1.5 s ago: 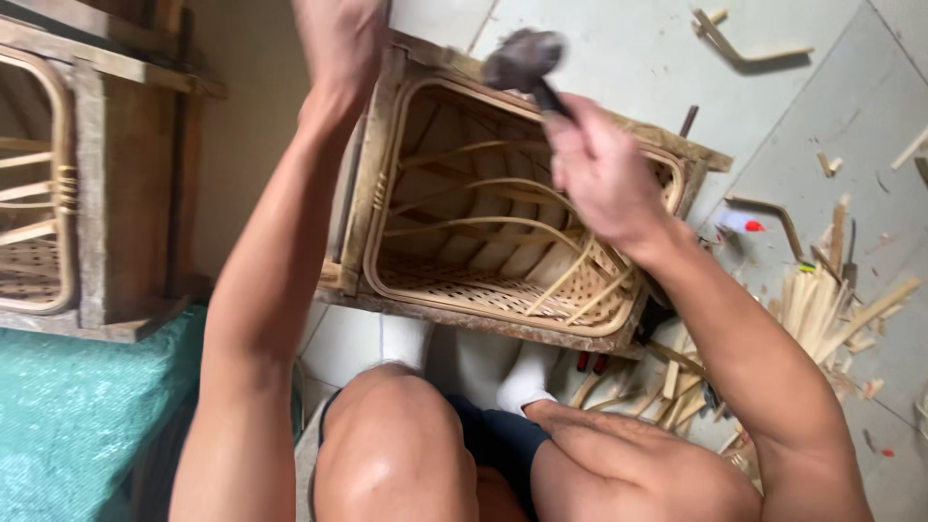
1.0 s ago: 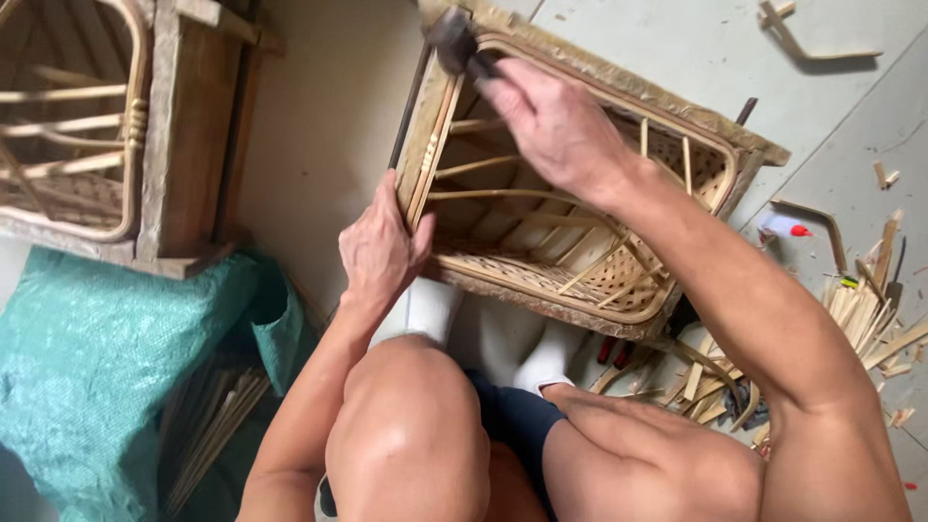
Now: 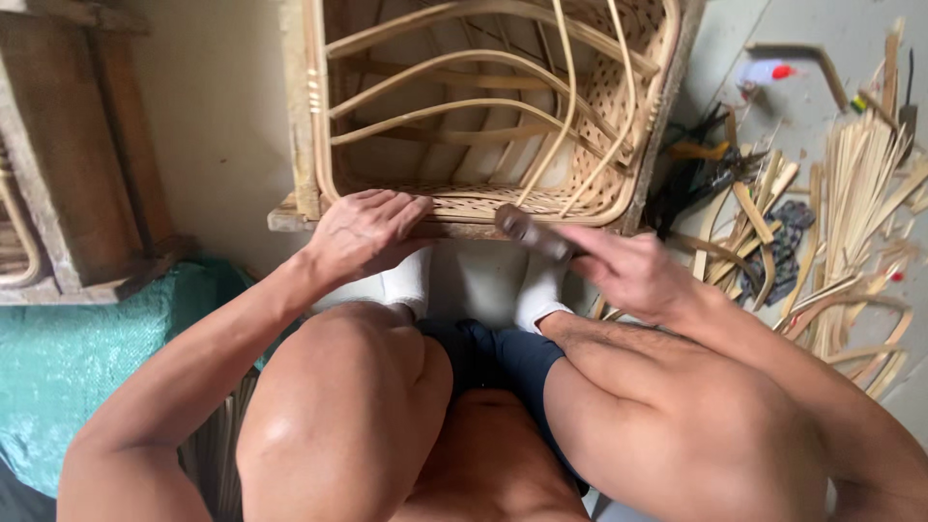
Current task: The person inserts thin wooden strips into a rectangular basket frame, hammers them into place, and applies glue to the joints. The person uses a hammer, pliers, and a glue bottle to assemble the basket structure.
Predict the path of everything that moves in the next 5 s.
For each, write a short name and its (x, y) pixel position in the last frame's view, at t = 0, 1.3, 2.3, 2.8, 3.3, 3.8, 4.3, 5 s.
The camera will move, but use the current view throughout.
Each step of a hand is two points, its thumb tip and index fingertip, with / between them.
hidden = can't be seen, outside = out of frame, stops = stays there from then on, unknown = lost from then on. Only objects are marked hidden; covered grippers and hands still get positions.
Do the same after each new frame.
woven basket in wooden frame: (486, 87) (476, 96) (662, 41) (477, 124) (484, 82) (505, 87) (498, 93) (488, 101)
hammer: (548, 241) (706, 276) (662, 283) stops
bent bamboo strip: hidden hidden hidden hidden (644, 98) (556, 127) (564, 65) (588, 85)
left hand: (426, 242)/(427, 196) (444, 249)/(445, 206) (681, 449)/(723, 388) (409, 252)/(439, 199) (442, 243)/(454, 198) (448, 254)/(455, 209) unknown
right hand: (575, 261)/(560, 224) (673, 409)/(670, 382) (790, 203)/(784, 207) unknown

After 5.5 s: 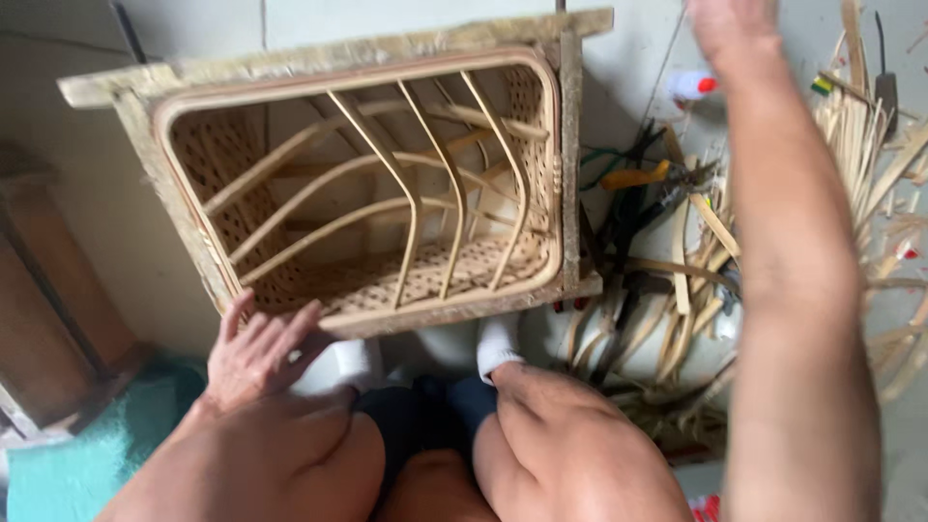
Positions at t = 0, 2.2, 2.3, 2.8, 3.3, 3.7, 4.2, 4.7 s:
woven basket in wooden frame: (370, 196) (416, 167) (417, 158) (394, 167) (374, 163) (375, 171) stops
bent bamboo strip: hidden (318, 177) (321, 171) (400, 231) stops
left hand: (314, 335)/(316, 296) (271, 76)/(261, 35) (263, 78)/(281, 41) (267, 85)/(313, 59) (326, 337)/(330, 302) (324, 337)/(338, 310) stops
right hand: (653, 45)/(660, 26) (321, 113)/(314, 66) (327, 114)/(321, 73) (331, 141)/(333, 92) (703, 254)/(721, 253) (681, 269)/(688, 271) (697, 256)/(714, 252) (713, 276)/(728, 267)

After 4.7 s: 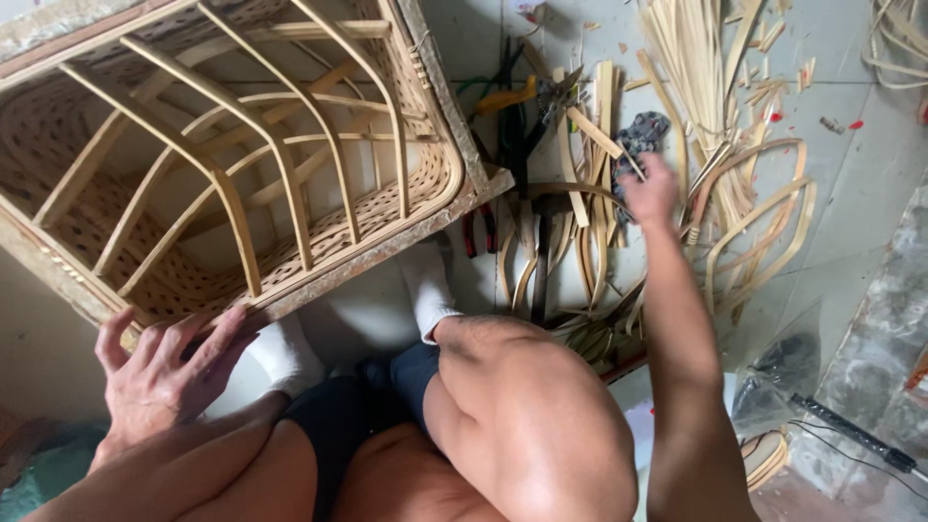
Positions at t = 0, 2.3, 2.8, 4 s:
woven basket in wooden frame: (225, 152) hidden (244, 156) (223, 158)
wide bent bamboo strip: hidden (210, 219) (148, 191) (148, 191)
right hand: (625, 177)/(634, 164) (82, 132)/(42, 72) (557, 203)/(563, 189) (463, 390)/(468, 371)

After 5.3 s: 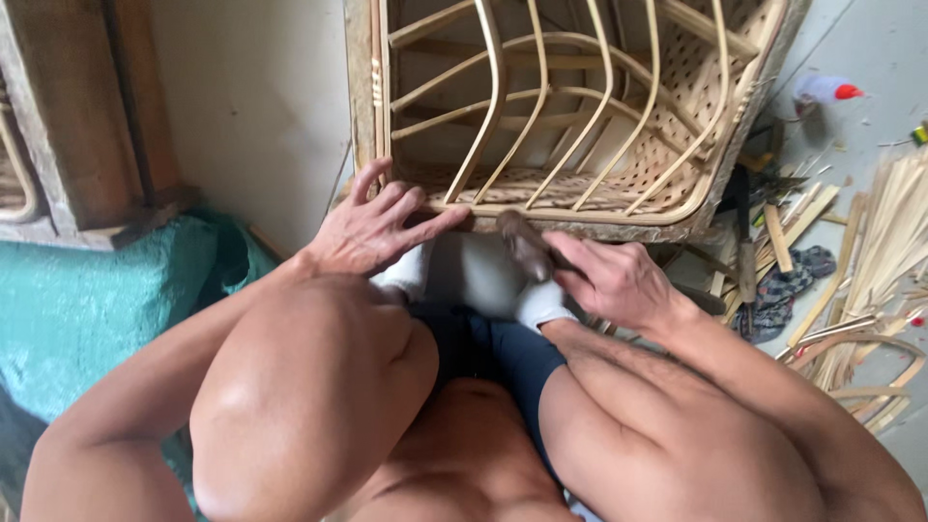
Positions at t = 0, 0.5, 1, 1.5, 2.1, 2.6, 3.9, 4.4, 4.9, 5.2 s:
woven basket in wooden frame: (566, 94) (569, 103) (570, 91) (560, 75) (562, 89) (562, 93) outside (590, 6) (570, 36) (573, 40)
hammer: (544, 254) (503, 271) (394, 208) (395, 124) outside outside (777, 38) (736, 199) outside outside
left hand: (407, 230)/(466, 212) (354, 144)/(355, 110) (315, 139)/(330, 107) (308, 132)/(327, 102) (427, 177)/(336, 87) (409, 158)/(342, 76) (420, 81)/(371, 27) (481, 11)/outside (433, 154)/(421, 93) (430, 161)/(417, 99)
right hand: (558, 281)/(547, 240) (522, 286)/(508, 241) (419, 230)/(405, 185) (413, 155)/(401, 103) outside outside (741, 61)/(747, 78) (723, 191)/(706, 192) outside (754, 15)/(725, 10)

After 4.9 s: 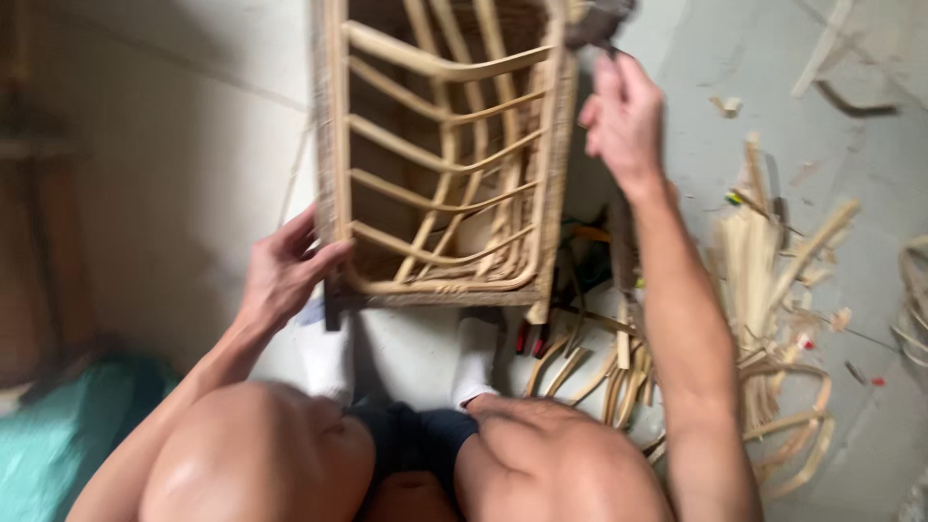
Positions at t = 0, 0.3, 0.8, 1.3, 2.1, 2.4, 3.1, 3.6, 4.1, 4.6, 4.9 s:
woven basket in wooden frame: (442, 138) (445, 140) (453, 136) (447, 181) (465, 188) (459, 186) (454, 177) (456, 186) (450, 161) (435, 190) (422, 194)
hammer: (603, 51) (551, 92) (339, 236) (522, 347) (569, 332) (482, 331) (466, 331) (600, 319) (606, 319) (593, 361) (581, 357)
left hand: (345, 247)/(330, 199) (344, 253)/(328, 204) (353, 323)/(332, 248) (374, 328)/(374, 293) (386, 313)/(401, 285) (359, 275)/(338, 221) (358, 289)/(360, 269) (391, 295)/(394, 293) (395, 300)/(396, 294) (349, 309)/(357, 302) (332, 305)/(329, 299)
right hand: (604, 63)/(593, 81) (550, 113)/(536, 109) (376, 254)/(359, 221) (545, 359)/(534, 326) (578, 349)/(579, 330) (504, 345)/(491, 310) (497, 339)/(488, 308) (599, 341)/(591, 328) (596, 333)/(593, 333) (578, 363)/(594, 356) (519, 340)/(556, 319)

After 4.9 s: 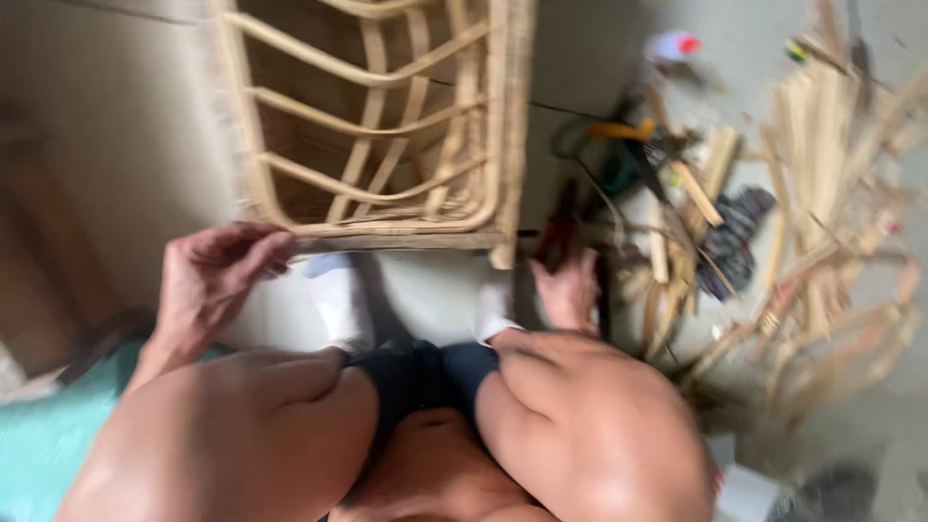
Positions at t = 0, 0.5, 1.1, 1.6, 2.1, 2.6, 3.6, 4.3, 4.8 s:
woven basket in wooden frame: (377, 94) (409, 61) (385, 44) (380, 7) (390, 14) (393, 51) (378, 66) (390, 38) (363, 51)
hammer: (598, 277) (564, 275) stops
red-handled pliers: (558, 232) (525, 232) (340, 186) outside outside outside outside outside (500, 153)
left hand: (296, 234)/(298, 229) (338, 236)/(354, 271) (308, 212)/(317, 240) (323, 215)/(344, 237) (331, 213)/(345, 229) (312, 214)/(343, 228) (312, 223)/(331, 228) (244, 184)/(223, 143) (262, 202)/(227, 174)
right hand: (534, 264)/(575, 238) (541, 247)/(577, 228) (583, 205)/(549, 167) (319, 140)/(322, 131) (306, 147)/(319, 124) (377, 181)/(357, 136) (419, 214)/(423, 187) (353, 155)/(326, 117) (589, 182)/(607, 196)

